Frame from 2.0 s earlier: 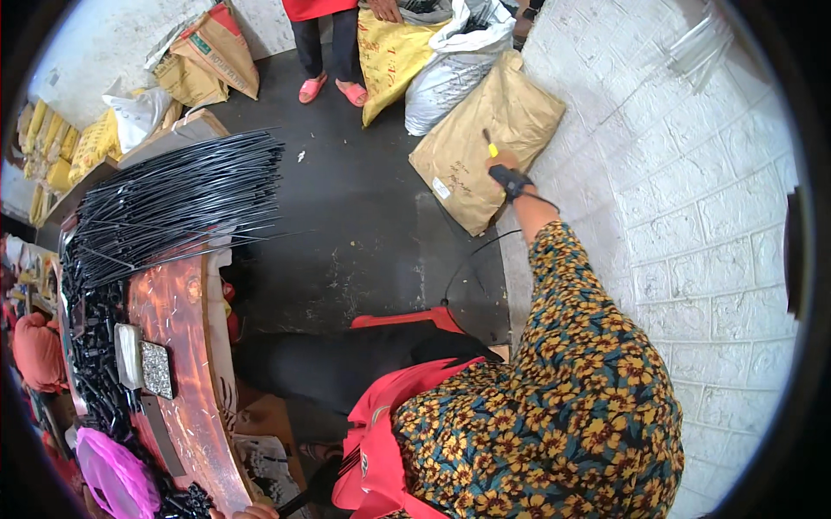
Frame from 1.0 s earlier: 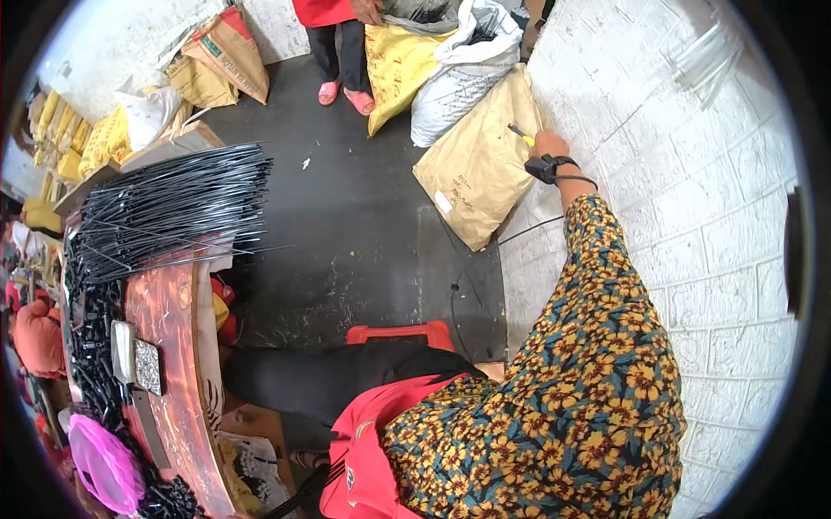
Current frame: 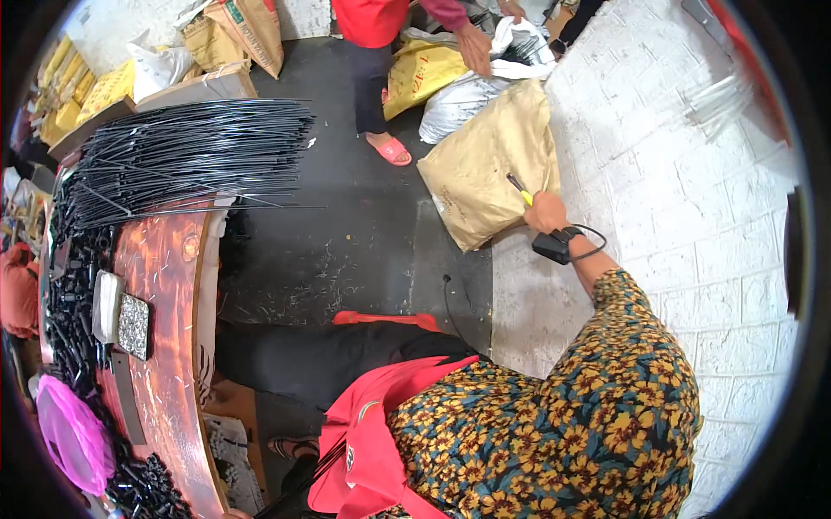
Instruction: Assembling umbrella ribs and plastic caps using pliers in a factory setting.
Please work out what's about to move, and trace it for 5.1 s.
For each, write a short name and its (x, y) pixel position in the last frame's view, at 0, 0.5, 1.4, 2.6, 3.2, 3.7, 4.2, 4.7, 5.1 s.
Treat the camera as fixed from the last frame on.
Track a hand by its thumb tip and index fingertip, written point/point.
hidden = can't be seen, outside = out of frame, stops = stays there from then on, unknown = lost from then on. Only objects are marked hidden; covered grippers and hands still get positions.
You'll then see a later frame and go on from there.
yellow-handled pliers: (523, 193) (529, 185) (301, 8) (390, 283) (377, 308) (391, 306) (395, 301) (391, 306) (401, 305)
black umbrella rib bundle with plastic cap: (299, 485) hidden hidden hidden (286, 504) (275, 514) (245, 518) outside outside
right hand: (534, 208)/(540, 204) (539, 197)/(543, 194) (312, 21)/(321, 18) (391, 296)/(399, 296) (386, 317)/(386, 313) (407, 320)/(409, 315) (406, 309)/(413, 306) (398, 312)/(406, 310) (408, 311)/(411, 307)

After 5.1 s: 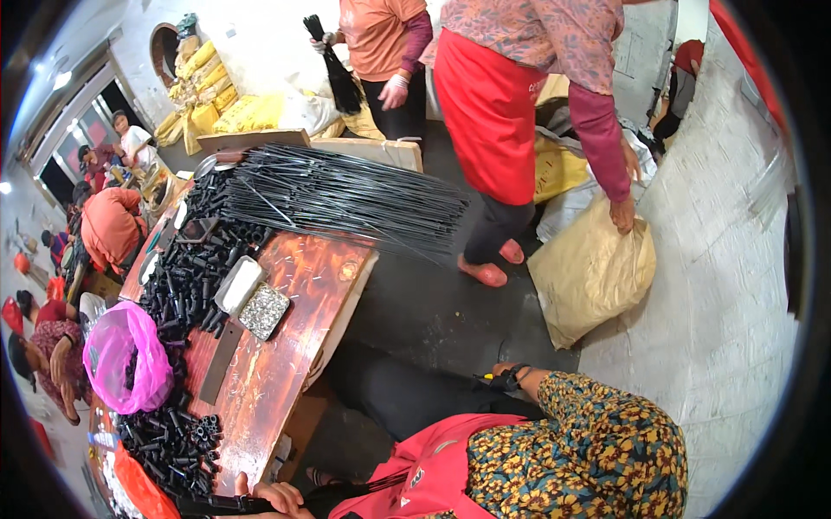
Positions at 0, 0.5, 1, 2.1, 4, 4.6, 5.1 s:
yellow-handled pliers: (488, 378) (554, 345) hidden (328, 406) (278, 457) (368, 455) (285, 454)
black umbrella rib bundle with plastic cap: (270, 503) (282, 494) (288, 493) (263, 497) (273, 506) (263, 514) (272, 504)
left hand: outside/(268, 499) (208, 506)/(220, 460) (215, 486)/(224, 448) (218, 515)/(237, 453) (276, 497)/(255, 464) outside/(252, 469) outside/(258, 460)
right hand: (494, 384)/(497, 381) (544, 360)/(546, 359) (574, 432)/(580, 438) (352, 412)/(339, 404) (310, 429)/(263, 424) (391, 453)/(383, 445) (310, 423)/(294, 421)

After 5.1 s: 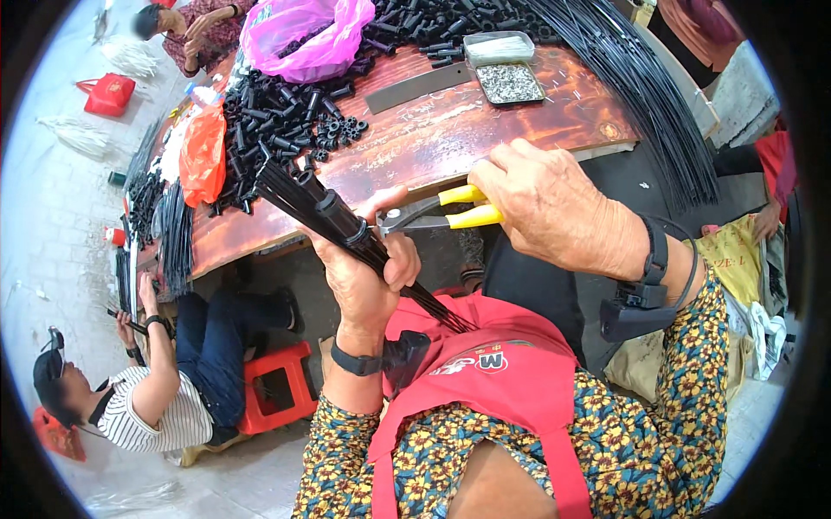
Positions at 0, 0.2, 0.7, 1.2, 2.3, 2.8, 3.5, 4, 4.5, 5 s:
yellow-handled pliers: (441, 209) (443, 206) (433, 199) (420, 191) (406, 188) (365, 204) (342, 234) (347, 241) (385, 273) (447, 204)
black umbrella rib bundle with plastic cap: (364, 244) (367, 245) (366, 240) (350, 242) (351, 238) (363, 235) (401, 297) (479, 324) (429, 283) (362, 228)
left hand: (298, 229)/(401, 190) (302, 232)/(405, 189) (305, 225)/(404, 185) (276, 230)/(371, 176) (289, 222)/(369, 173) (294, 221)/(366, 166) (329, 206)/(376, 239) (346, 216)/(394, 241) (317, 226)/(388, 255) (295, 218)/(393, 165)
right hand: (502, 207)/(496, 189) (511, 197)/(502, 176) (501, 188)/(491, 166) (484, 191)/(474, 169) (465, 156)/(454, 129) (386, 219)/(381, 195) (367, 239)/(371, 205) (375, 259)/(374, 202) (391, 227)/(396, 204) (476, 228)/(461, 190)

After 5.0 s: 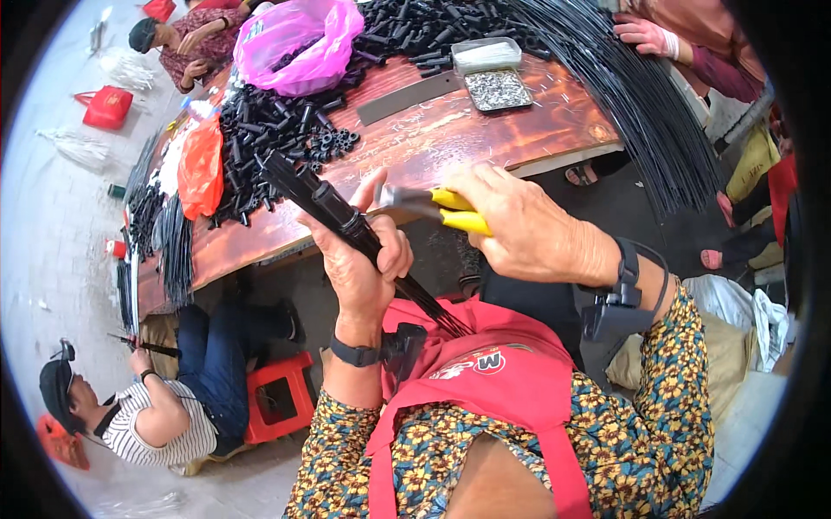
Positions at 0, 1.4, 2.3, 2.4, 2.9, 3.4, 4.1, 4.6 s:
yellow-handled pliers: (439, 208) (435, 184) (422, 208) (421, 209) (417, 207) (494, 92) (473, 70) (462, 85)
black umbrella rib bundle with plastic cap: (357, 234) (368, 237) (361, 239) (361, 239) (359, 230) (348, 231) (359, 217) (370, 223)
left hand: (292, 224)/(386, 171) (302, 230)/(396, 179) (294, 228)/(388, 183) (301, 224)/(383, 180) (295, 223)/(379, 179) (288, 221)/(367, 183) (296, 204)/(371, 191) (310, 195)/(372, 228)
right hand: (468, 231)/(452, 194) (484, 155)/(470, 132) (454, 205)/(450, 169) (449, 206)/(449, 174) (437, 203)/(452, 185) (508, 121)/(511, 115) (500, 81)/(501, 79) (486, 98)/(488, 93)

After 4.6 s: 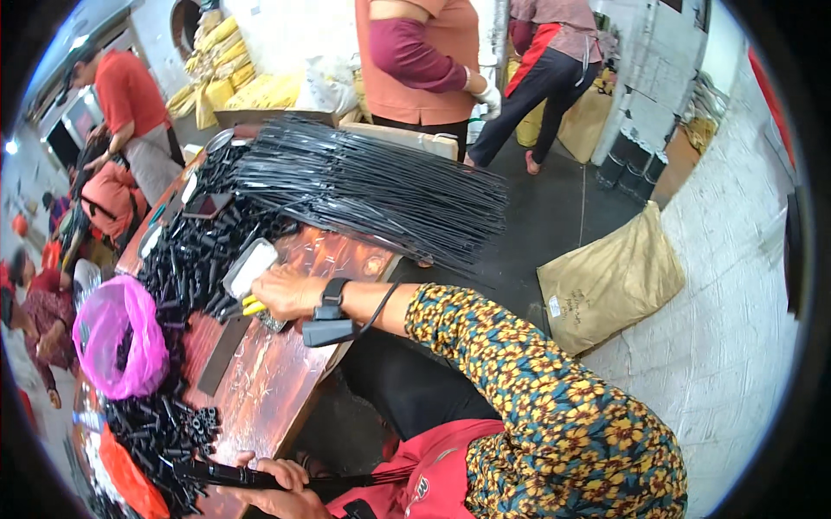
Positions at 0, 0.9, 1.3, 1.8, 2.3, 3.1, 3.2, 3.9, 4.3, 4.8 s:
yellow-handled pliers: (249, 308) (243, 294) (242, 291) (272, 258) (297, 305) (252, 450) (253, 460) (274, 438) (277, 440) (274, 434)
black umbrella rib bundle with plastic cap: (273, 480) (268, 474) (268, 477) (260, 470) (271, 478) (289, 493) (289, 498) (286, 494) (283, 491) (280, 487)
left hand: (220, 487)/(277, 482) (214, 488)/(276, 477) (215, 485)/(267, 466) (222, 485)/(247, 427) (229, 499)/(251, 431) (279, 469)/(301, 486) (277, 476)/(300, 493) (230, 516)/(246, 440) unknown
right hand: (273, 305)/(272, 297) (267, 293)/(270, 287) (266, 290)/(270, 284) (279, 284)/(269, 276) (291, 361)/(282, 346) (306, 478)/(278, 475) (304, 485)/(276, 483) (273, 476)/(259, 472) stops

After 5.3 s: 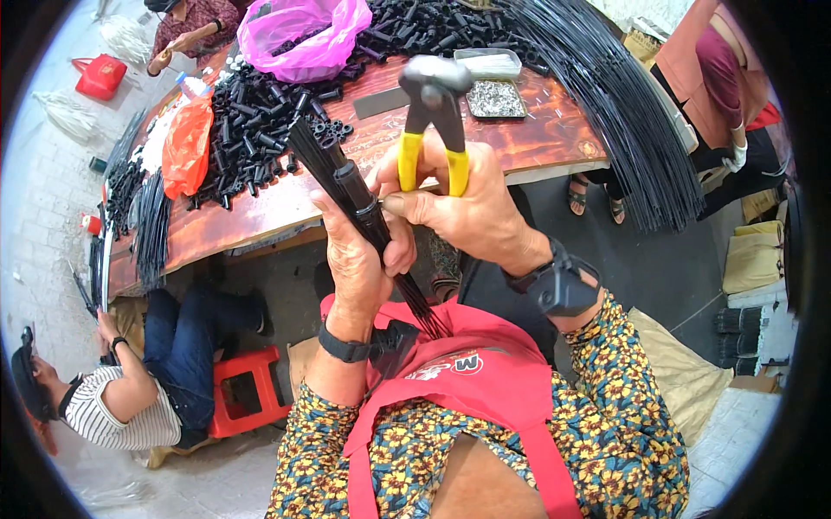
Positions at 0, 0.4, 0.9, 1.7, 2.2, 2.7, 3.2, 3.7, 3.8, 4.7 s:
yellow-handled pliers: (434, 136) (408, 131) (428, 210) (418, 203) (425, 205) (420, 208) (410, 204) (452, 134) (419, 134) (540, 159)
black umbrella rib bundle with plastic cap: (370, 223) (364, 232) (352, 228) (353, 226) (356, 224) (346, 227) (349, 232) (343, 204) (329, 225) hidden
left hand: (308, 199)/(401, 181) (300, 210)/(383, 166) (290, 204)/(392, 179) (286, 203)/(392, 177) (294, 199)/(398, 179) (279, 204)/(383, 175) (293, 203)/(388, 181) (291, 192)/(372, 152) (298, 199)/(341, 161) (241, 236)/(252, 212)
right hand: (395, 203)/(383, 175) (383, 210)/(375, 189) (466, 211)/(468, 197) (468, 213)/(451, 180) (467, 203)/(463, 167) (459, 225)/(459, 198) (454, 198)/(458, 184) (459, 159)/(467, 145) (431, 149)/(438, 144) (367, 429)/(364, 397)

